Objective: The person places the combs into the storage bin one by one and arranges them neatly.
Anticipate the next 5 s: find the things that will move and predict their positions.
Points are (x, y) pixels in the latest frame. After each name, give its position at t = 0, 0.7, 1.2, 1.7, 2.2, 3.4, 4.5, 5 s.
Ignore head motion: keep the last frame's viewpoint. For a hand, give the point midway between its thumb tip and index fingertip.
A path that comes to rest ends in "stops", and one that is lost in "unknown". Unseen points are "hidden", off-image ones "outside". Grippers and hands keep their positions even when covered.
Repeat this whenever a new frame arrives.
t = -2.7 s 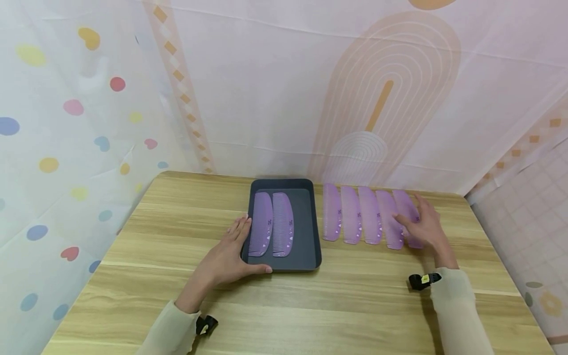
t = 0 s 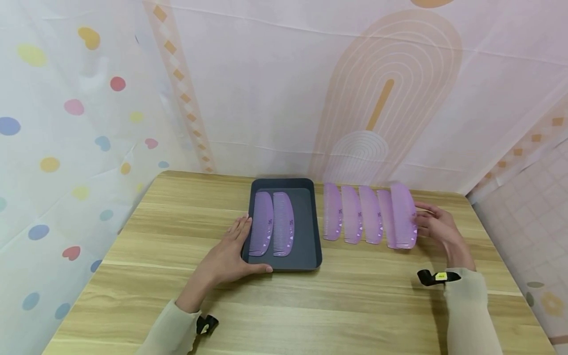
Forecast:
purple plastic comb: (404, 216) (392, 213) (379, 209) (363, 209) (348, 211) (321, 218) (302, 224) (302, 224)
right hand: (394, 210) (383, 207) (373, 204) (357, 204) (342, 205) (316, 209) (316, 207) (325, 202)

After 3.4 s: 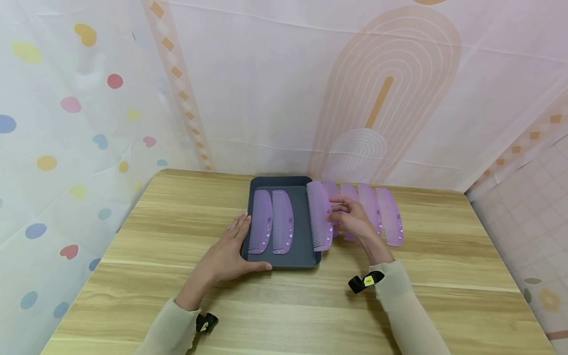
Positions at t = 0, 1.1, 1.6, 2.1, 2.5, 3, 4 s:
purple plastic comb: (320, 216) (301, 222) stops
right hand: (315, 207) (315, 205) (324, 200) (340, 197) (354, 196) (368, 197) (381, 208)

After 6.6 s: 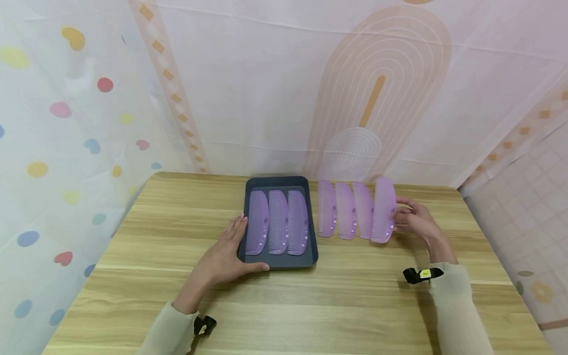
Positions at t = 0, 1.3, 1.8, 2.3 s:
purple plastic comb: (384, 210) (358, 207) (347, 207) (330, 208)
right hand: (377, 208) (352, 204) (341, 204) (326, 204)

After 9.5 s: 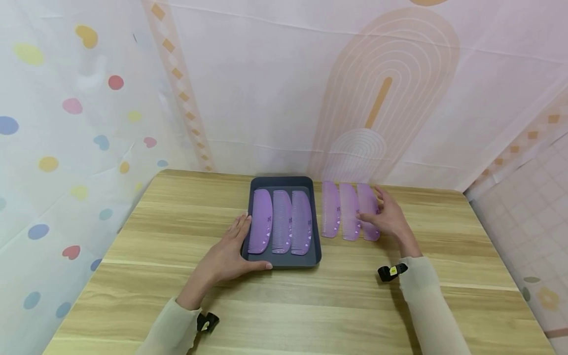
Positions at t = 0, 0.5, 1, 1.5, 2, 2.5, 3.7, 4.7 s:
purple plastic comb: (368, 210) (370, 212) (371, 214) (371, 215) (371, 214) (369, 211) (349, 211) (330, 207)

